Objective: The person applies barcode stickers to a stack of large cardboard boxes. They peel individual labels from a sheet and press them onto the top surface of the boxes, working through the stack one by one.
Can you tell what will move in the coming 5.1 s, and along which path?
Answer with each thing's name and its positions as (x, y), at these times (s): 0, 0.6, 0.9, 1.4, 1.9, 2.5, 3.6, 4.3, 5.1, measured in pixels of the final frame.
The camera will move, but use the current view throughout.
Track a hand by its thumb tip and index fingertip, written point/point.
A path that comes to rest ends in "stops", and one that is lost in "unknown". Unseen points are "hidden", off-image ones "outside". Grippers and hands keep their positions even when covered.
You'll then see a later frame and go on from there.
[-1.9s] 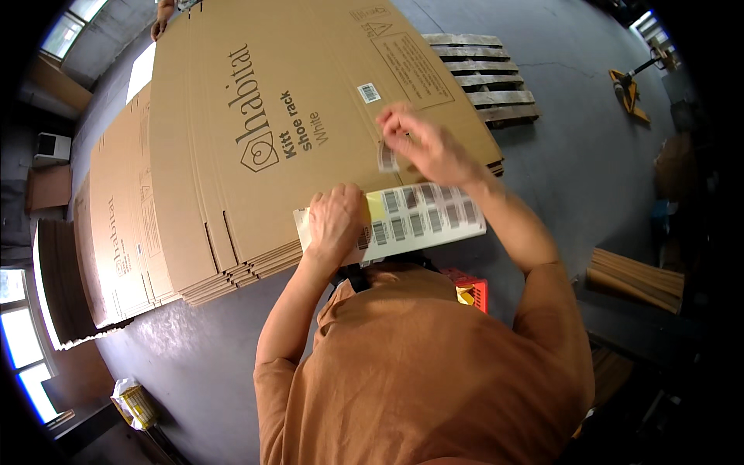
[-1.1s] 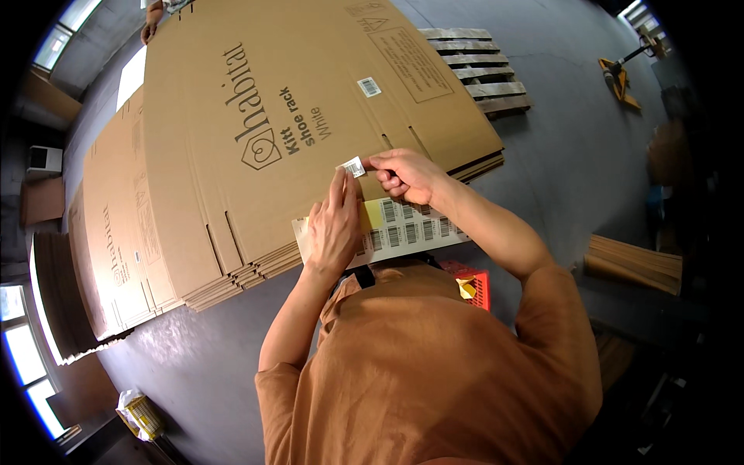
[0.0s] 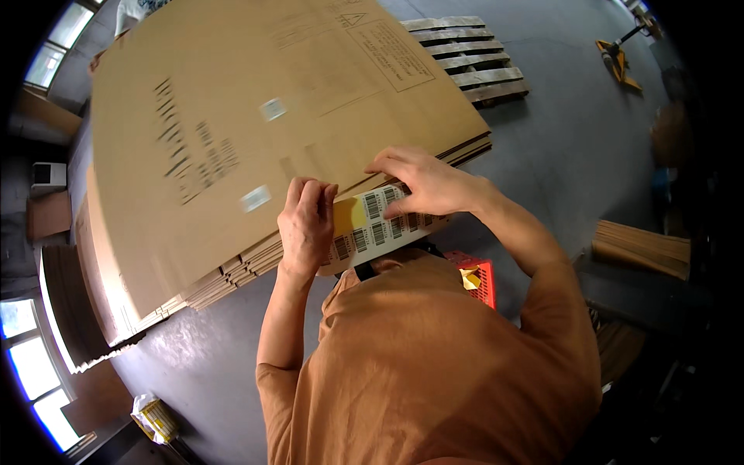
barcode label sheet with yellow backing: (370, 224) (380, 200) (385, 194) (373, 166) (369, 138) (367, 169) (360, 230) (349, 206) (345, 211)
white barcode sticker: hidden hidden (377, 162) (361, 71) (346, 77) (339, 74) (339, 74) (339, 74) hidden
white barcode sticker: hidden hidden hidden hidden hidden (381, 137) (343, 160) (324, 162) hidden
left hand: (333, 187)/(326, 191) (365, 192)/(353, 190) (359, 174)/(357, 180) (354, 139)/(340, 143) (366, 112)/(350, 90) (351, 141)/(346, 147) (360, 206)/(335, 168) (337, 199)/(320, 186) (352, 170)/(344, 172)
right hand: (387, 200)/(378, 178) (394, 173)/(387, 166) (387, 164)/(379, 157) (358, 65)/(360, 67) (344, 81)/(347, 77) (381, 130)/(377, 126) (349, 148)/(353, 151) (398, 183)/(399, 173) (380, 154)/(372, 149)

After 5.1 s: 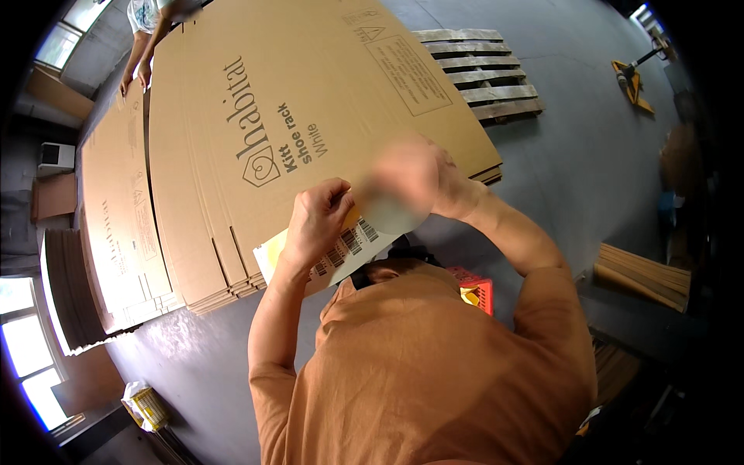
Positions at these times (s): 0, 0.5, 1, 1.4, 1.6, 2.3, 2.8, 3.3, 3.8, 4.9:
barcode label sheet with yellow backing: (349, 236) (340, 207) (341, 178) (341, 176) (333, 191) (321, 250) (321, 256) (315, 258) (320, 254) (339, 191)
white barcode sticker: hidden hidden hidden hidden hidden (368, 161) (357, 178) (350, 183) (350, 183) hidden
white barcode sticker: hidden hidden hidden hidden hidden hidden hidden hidden (382, 220) (366, 102)
left hand: (359, 195)/(350, 195) (340, 164)/(331, 173) (375, 134)/(365, 110) (376, 132)/(366, 113) (345, 138)/(342, 135) (327, 202)/(324, 202) (356, 213)/(346, 183) (336, 209)/(325, 211) (351, 200)/(333, 218) (387, 140)/(368, 111)
right hand: (388, 183)/(380, 177) (376, 118)/(374, 115) (362, 90)/(362, 90) (360, 81)/(362, 67) (366, 127)/(365, 121) (378, 154)/(380, 160) (360, 170)/(365, 179) (378, 185)/(384, 175) (377, 204)/(377, 196) (360, 95)/(361, 95)

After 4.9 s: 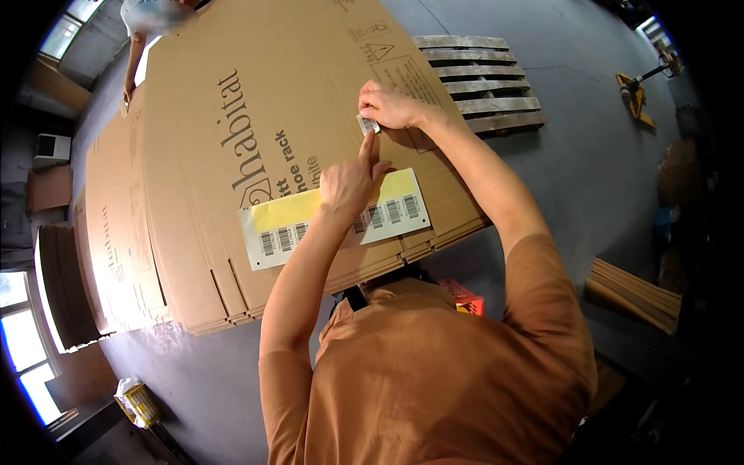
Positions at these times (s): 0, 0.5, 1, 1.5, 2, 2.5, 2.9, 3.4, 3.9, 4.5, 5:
barcode label sheet with yellow backing: (335, 219) (335, 215) (330, 238) (357, 230) (392, 253) (409, 285) (368, 287) (376, 293) (380, 284) (421, 295) (394, 273)
white barcode sticker: hidden hidden hidden hidden hidden hidden (362, 287) (352, 208) (350, 212) (215, 257) hidden
left hand: (387, 167)/(368, 134) (390, 166)/(374, 142) (319, 173)/(308, 160) (288, 265)/(257, 215) (312, 271)/(310, 252) (369, 269)/(374, 264) (347, 260)/(351, 265) (350, 266)/(347, 259) (351, 246)/(347, 241) (337, 261)/(348, 265) (321, 260)/(328, 259)
right hand: (361, 114)/(362, 114) (361, 111)/(364, 86) (388, 218)/(374, 179) (442, 222)/(437, 182) (472, 246)/(469, 231) (444, 273)/(446, 252) (372, 279)/(378, 279) (363, 202)/(364, 207) (367, 200)/(379, 191) outside (383, 277)/(385, 256)

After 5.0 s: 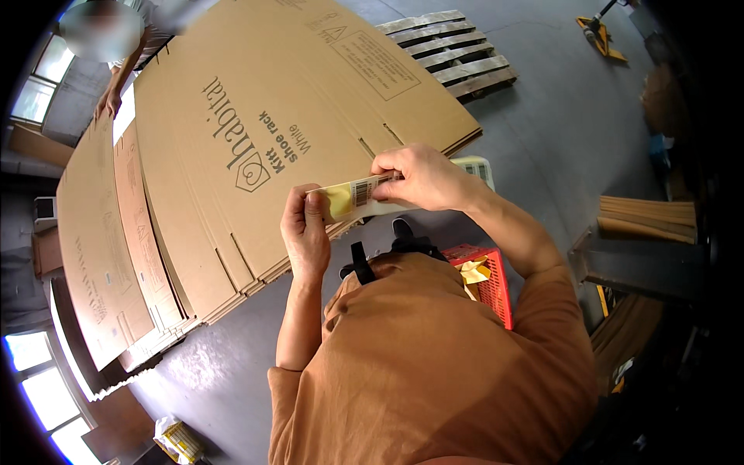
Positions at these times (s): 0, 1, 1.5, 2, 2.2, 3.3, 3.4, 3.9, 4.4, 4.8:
barcode label sheet with yellow backing: (389, 192) (387, 151) (412, 181) (419, 171) (426, 182) (391, 228) (389, 219) (365, 192) (383, 170) (363, 166)
white barcode sticker: hidden (335, 154) (338, 94) (339, 95) (335, 93) (335, 93) (335, 93) (335, 93) (335, 93) hidden
white barcode sticker: hidden hidden (362, 89) (362, 97) (348, 82) (338, 173) (337, 173) (337, 173) (337, 173) hidden
white barcode sticker: hidden hidden hidden hidden hidden hidden hidden hidden (361, 172) (351, 117)
left hand: (316, 191)/(324, 194) (316, 156)/(320, 164) (356, 146)/(348, 141) (363, 125)/(355, 117) (373, 137)/(365, 125) (352, 203)/(345, 197) (334, 202)/(331, 200) (327, 193)/(303, 170) (350, 177)/(345, 183) (338, 161)/(330, 176)
right hand: (379, 198)/(377, 180) (352, 147)/(348, 145) (337, 87)/(339, 86) (338, 90)/(338, 83) (336, 73)/(338, 56) (349, 152)/(354, 136) (357, 162)/(360, 146) (389, 190)/(390, 182) (369, 168)/(367, 160) (359, 108)/(359, 109)

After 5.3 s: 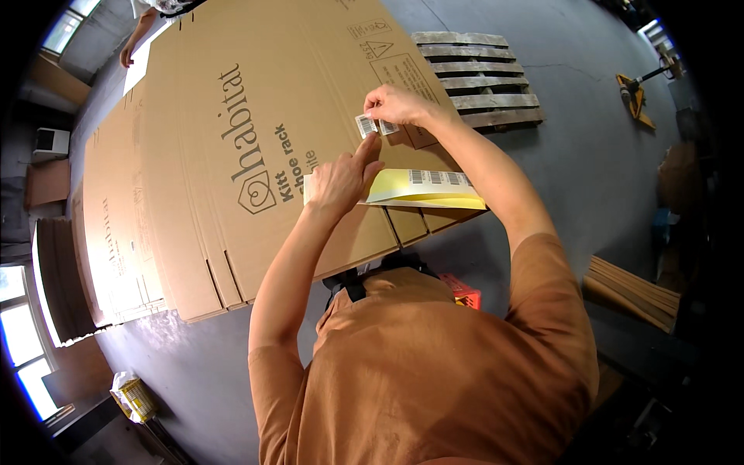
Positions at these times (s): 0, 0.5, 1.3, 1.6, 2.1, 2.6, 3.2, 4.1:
barcode label sheet with yellow backing: (398, 187) (395, 202) (363, 268) (364, 266) (349, 255) (345, 253) (344, 218) (353, 183)
white barcode sticker: (388, 126) (384, 110) (351, 214) (348, 213) (342, 225) (342, 225) hidden hidden
white barcode sticker: hidden hidden hidden hidden hidden (380, 257) (373, 131) (367, 123)
white barcode sticker: hidden hidden hidden hidden hidden hidden (398, 132) (391, 118)
left hand: (381, 167)/(370, 137) (383, 188)/(373, 157) (350, 249)/(340, 222) (349, 243)/(341, 222) (328, 235)/(319, 238) (347, 221)/(351, 200) (339, 196)/(336, 182) (378, 161)/(377, 139)
right hand: (369, 115)/(370, 115) (378, 99)/(382, 73) (355, 207)/(359, 181) (365, 194)/(370, 171) (400, 251)/(396, 235) (382, 227)/(381, 217) (379, 116)/(377, 116) (373, 105)/(377, 86)

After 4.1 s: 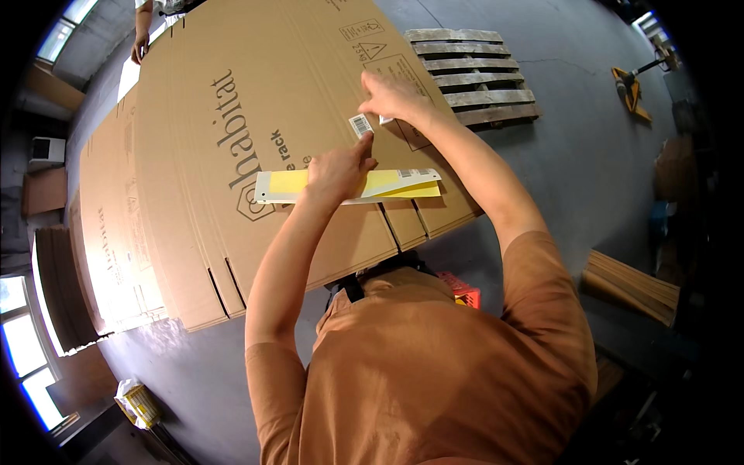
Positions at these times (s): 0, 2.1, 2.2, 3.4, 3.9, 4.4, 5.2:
barcode label sheet with yellow backing: (349, 186) (306, 277) (306, 276) (322, 210) (325, 198) (298, 287) (306, 281)
white barcode sticker: (385, 119) (348, 227) (348, 227) hidden hidden hidden hidden
white barcode sticker: hidden (363, 257) (362, 258) (371, 137) (367, 135) (367, 143) (367, 143)
white barcode sticker: hidden hidden hidden (399, 138) (390, 144) (360, 233) (345, 244)
left hand: (373, 162)/(372, 141) (347, 239)/(333, 249) (347, 238)/(333, 250) (366, 181)/(364, 165) (382, 171)/(377, 145) (335, 254)/(330, 250) (345, 245)/(341, 227)
right hand: (367, 107)/(370, 87) (378, 254)/(372, 238) (378, 255)/(372, 238) (373, 123)/(375, 124) (370, 126)/(374, 114) (377, 205)/(378, 177) (355, 209)/(365, 190)

